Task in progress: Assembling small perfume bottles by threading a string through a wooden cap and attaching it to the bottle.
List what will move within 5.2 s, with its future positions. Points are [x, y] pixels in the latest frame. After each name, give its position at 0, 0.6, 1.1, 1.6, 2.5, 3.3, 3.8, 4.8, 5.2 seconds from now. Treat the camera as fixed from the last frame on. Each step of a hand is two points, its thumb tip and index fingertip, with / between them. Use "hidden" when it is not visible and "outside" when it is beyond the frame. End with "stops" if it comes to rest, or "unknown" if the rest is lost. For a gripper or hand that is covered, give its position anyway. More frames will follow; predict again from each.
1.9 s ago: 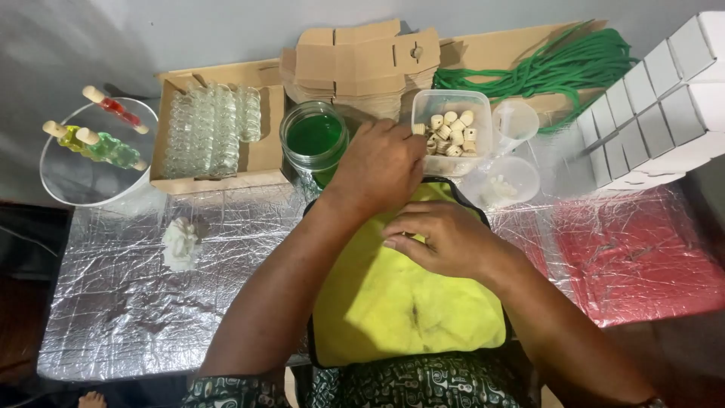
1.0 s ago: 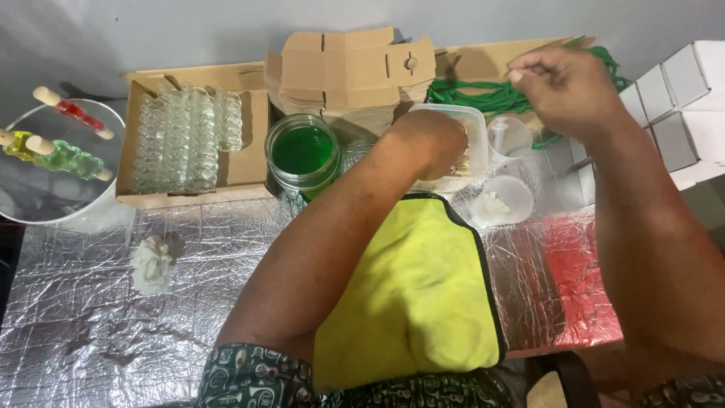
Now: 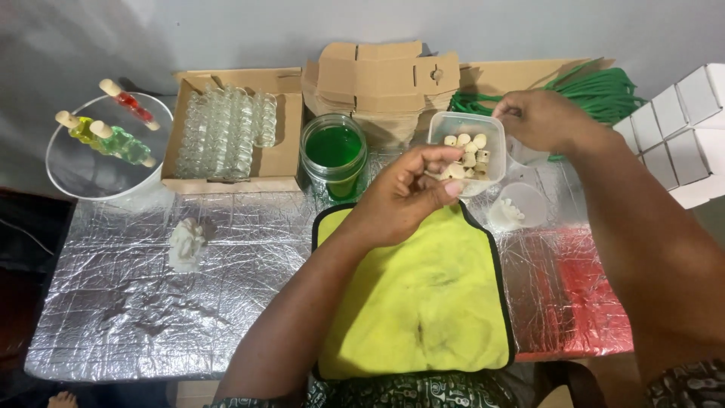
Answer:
small wooden bottle cap: [454, 172] [421, 244] [417, 236] [438, 275] [437, 284] [401, 211] [407, 217] [404, 222] [403, 225]
green string: hidden [525, 111] [566, 32] [641, 118] [433, 301] [434, 280] [431, 282] stops
left hand: [456, 191]/[462, 154] [427, 259]/[437, 239] [425, 247]/[433, 221] [437, 288]/[452, 257] [440, 302]/[435, 287] [404, 226]/[405, 203] [420, 236]/[412, 207] [420, 245]/[408, 212] [425, 245]/[407, 215]
right hand: [497, 117]/[493, 125] [538, 125]/[518, 124] [579, 34]/[582, 38] [627, 94]/[611, 92] [431, 233]/[417, 216] [438, 217]/[435, 205] [440, 224]/[438, 219] [440, 230]/[436, 226] [436, 233]/[434, 230]

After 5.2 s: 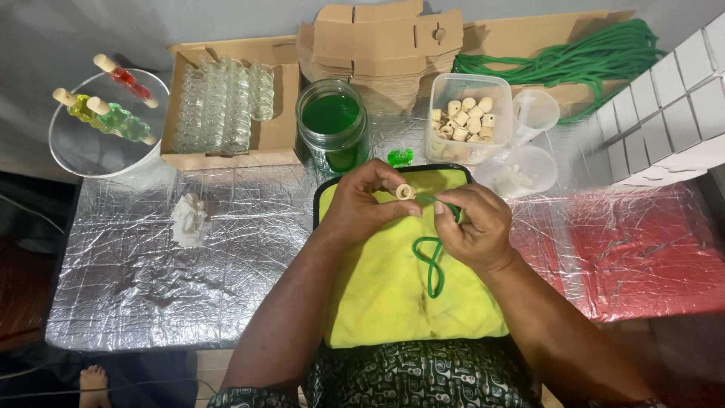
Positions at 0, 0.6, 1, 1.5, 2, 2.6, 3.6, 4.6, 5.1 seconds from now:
small wooden bottle cap: [404, 193] [407, 195] [409, 198] [410, 199] [409, 201] [408, 201] [417, 197] [421, 191] [424, 187]
left hand: [426, 213]/[408, 183] [425, 215]/[407, 186] [427, 218]/[408, 189] [426, 218]/[409, 192] [426, 219]/[409, 194] [426, 222]/[411, 195] [407, 188]/[413, 193] [406, 185]/[411, 195] [418, 197]/[417, 187]
right hand: [439, 201]/[437, 198] [435, 202]/[433, 199] [432, 202]/[428, 199] [431, 202]/[423, 198] [428, 203]/[420, 201] [426, 201]/[411, 193] [428, 198]/[421, 186] [430, 198]/[423, 181] [434, 195]/[438, 184]

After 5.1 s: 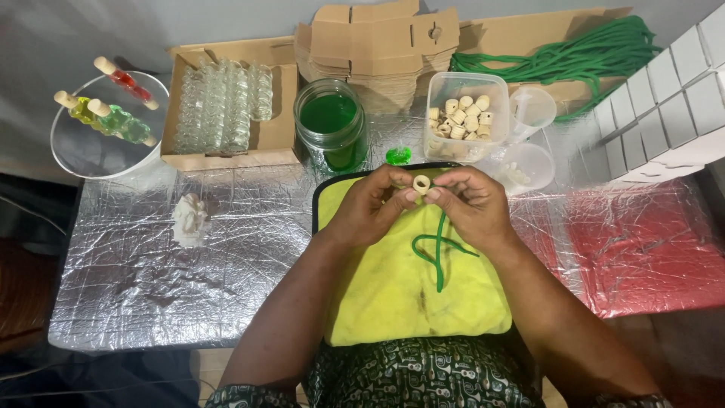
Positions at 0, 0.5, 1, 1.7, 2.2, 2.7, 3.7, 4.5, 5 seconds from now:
green string: [438, 245] [440, 246] [440, 245] [441, 244] [439, 245] [435, 247] [431, 240] [400, 193] [391, 190]
left hand: [416, 194]/[415, 183] [421, 194]/[418, 182] [412, 185]/[415, 187] [410, 190]/[413, 195] [414, 191]/[410, 195] [414, 188]/[411, 189] [378, 193]/[371, 201] [320, 203]/[315, 212] [287, 202]/[282, 217]
right hand: [432, 192]/[436, 180] [430, 196]/[433, 186] [430, 193]/[434, 184] [430, 197]/[436, 189] [418, 204]/[417, 177] stops

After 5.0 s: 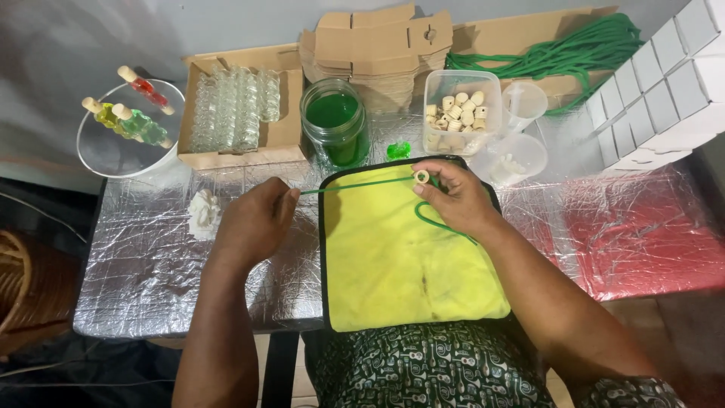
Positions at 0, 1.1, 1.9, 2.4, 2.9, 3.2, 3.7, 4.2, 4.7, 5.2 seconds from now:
small wooden bottle cap: [421, 177] [404, 193] [333, 156] hidden hidden hidden hidden hidden hidden hidden
green string: [391, 180] [390, 222] [394, 175] [397, 206] [424, 184] [421, 182] [420, 185] [421, 188] [421, 192] [409, 194]
left hand: [294, 192]/[289, 207] [401, 200]/[405, 174] [343, 164]/[342, 152] [373, 212]/[361, 187] [413, 192]/[415, 197] [415, 190]/[416, 193] [413, 195]/[414, 196] [412, 197]/[414, 200] [412, 202]/[412, 206] [430, 186]/[434, 193]
right hand: [420, 189]/[417, 168] [410, 201]/[393, 173] [435, 203]/[422, 181] [442, 196]/[422, 185] [441, 190]/[437, 163] [439, 182]/[439, 157] [446, 172]/[445, 163] [448, 172]/[450, 163] [444, 180]/[440, 162] [444, 183]/[439, 168]

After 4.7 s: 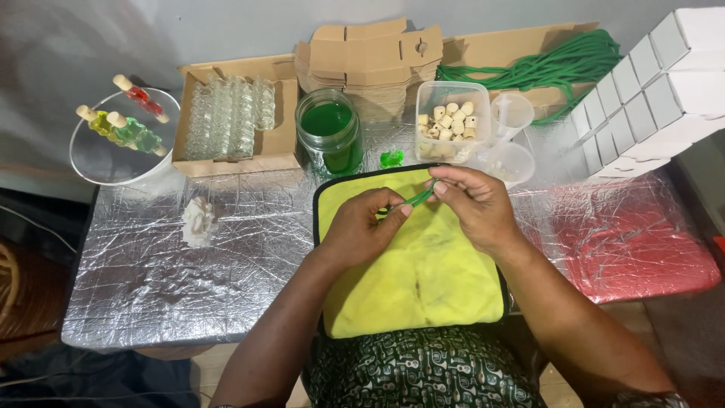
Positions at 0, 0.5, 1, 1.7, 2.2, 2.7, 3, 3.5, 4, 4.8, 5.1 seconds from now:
small wooden bottle cap: hidden hidden hidden hidden [350, 231] [348, 230] [361, 223] [372, 197] [383, 170] [435, 215] [441, 209]
green string: [415, 199] [403, 201] [401, 202] [401, 209] [389, 199] [383, 209] [399, 200] [411, 225] [410, 227] [429, 224] [422, 218]
left hand: [406, 209]/[406, 213] [423, 193]/[427, 200] [422, 193]/[424, 202] [420, 202]/[416, 210] [451, 229]/[445, 228] [425, 212]/[445, 222] [408, 197]/[432, 208] [394, 175]/[415, 190] [398, 177]/[421, 188] [427, 232]/[413, 246] [431, 225]/[426, 219]
right hand: [436, 187]/[433, 170] [436, 190]/[432, 176] [437, 193]/[431, 174] [434, 198]/[427, 186] [444, 199]/[437, 195] [436, 225]/[430, 223] [436, 239]/[432, 238] [443, 269]/[439, 268] [437, 281]/[437, 276] [441, 224]/[426, 206] [444, 220]/[428, 196]

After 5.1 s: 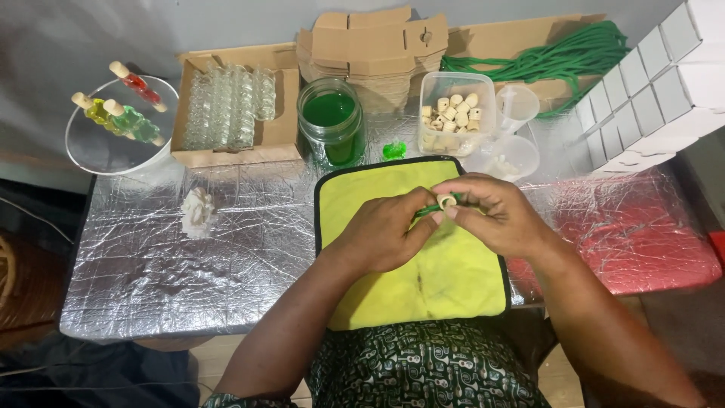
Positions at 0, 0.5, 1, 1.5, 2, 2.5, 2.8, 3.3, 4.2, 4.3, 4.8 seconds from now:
small wooden bottle cap: [446, 202] [452, 195] [454, 182] [451, 177] [450, 172] [434, 164] [443, 173] [451, 195] [457, 175] [455, 175] [397, 156]
green string: [427, 211] [438, 197] [438, 187] [438, 187] [440, 181] [431, 178] [435, 183] [424, 193] [443, 186] [444, 186] [413, 217]
left hand: [436, 218]/[431, 212] [427, 195]/[433, 197] [422, 183]/[434, 189] [424, 183]/[444, 193] [435, 191]/[453, 201] [420, 183]/[443, 190] [427, 190]/[449, 194] [431, 193]/[443, 190] [432, 194]/[449, 208] [439, 197]/[455, 212] [393, 179]/[424, 180]
right hand: [449, 214]/[433, 188] [450, 210]/[443, 180] [444, 192]/[453, 163] [447, 189]/[443, 160] [450, 185]/[442, 155] [457, 182]/[443, 156] [451, 196]/[442, 160] [454, 204]/[440, 173] [455, 188]/[449, 159] [455, 187]/[448, 159] [425, 221]/[411, 181]

